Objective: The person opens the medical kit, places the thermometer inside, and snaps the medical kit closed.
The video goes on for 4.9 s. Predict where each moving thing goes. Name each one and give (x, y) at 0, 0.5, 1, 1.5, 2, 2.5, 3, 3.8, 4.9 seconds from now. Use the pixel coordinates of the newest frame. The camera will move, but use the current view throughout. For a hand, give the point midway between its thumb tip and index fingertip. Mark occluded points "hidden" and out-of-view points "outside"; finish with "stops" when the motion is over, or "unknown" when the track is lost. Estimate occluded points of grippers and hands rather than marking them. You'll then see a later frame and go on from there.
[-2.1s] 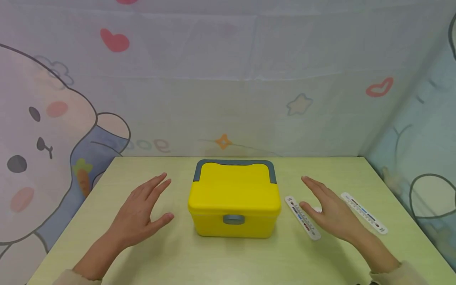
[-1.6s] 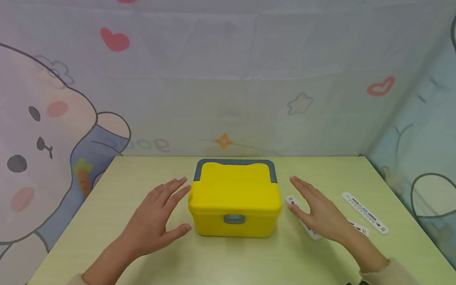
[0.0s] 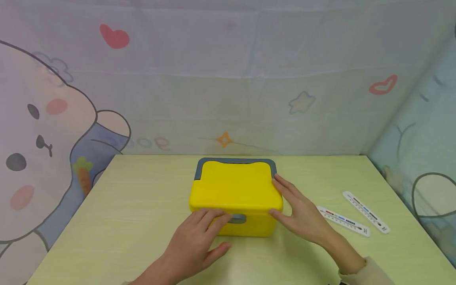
left hand: (230, 223) (229, 220) (229, 219) (230, 214) stops

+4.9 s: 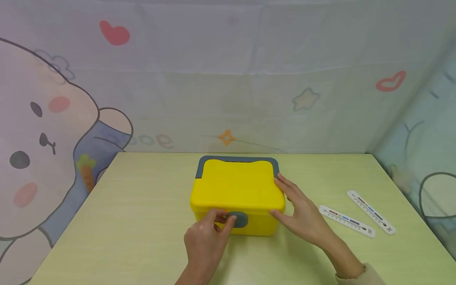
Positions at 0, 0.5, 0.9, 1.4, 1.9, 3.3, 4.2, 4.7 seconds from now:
left hand: (229, 212) (230, 211) (231, 215) (231, 221) (231, 226) (222, 220) (201, 191) (202, 191)

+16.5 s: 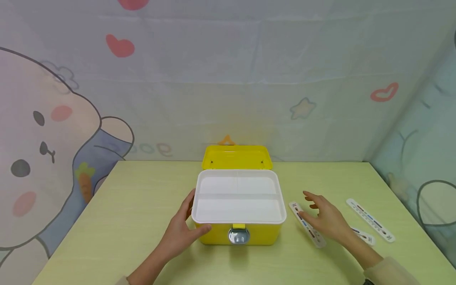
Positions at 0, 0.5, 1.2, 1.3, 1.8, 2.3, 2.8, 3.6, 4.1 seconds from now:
thermometer in white case: (307, 225) (307, 225) (307, 225) (307, 225) (307, 224) (307, 223) (310, 212) (313, 191) (304, 183)
right hand: (295, 198) (298, 205) (299, 215) (299, 216) (300, 219) (300, 219) (304, 210) (307, 191) (299, 183)

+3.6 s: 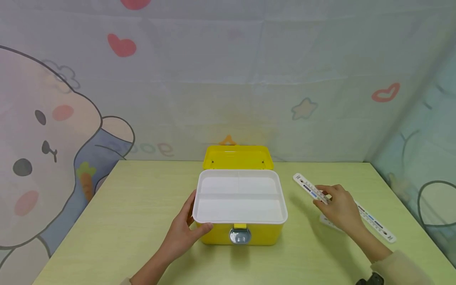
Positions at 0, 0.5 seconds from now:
thermometer in white case: (314, 192) (305, 183)
right hand: (308, 191) (300, 183)

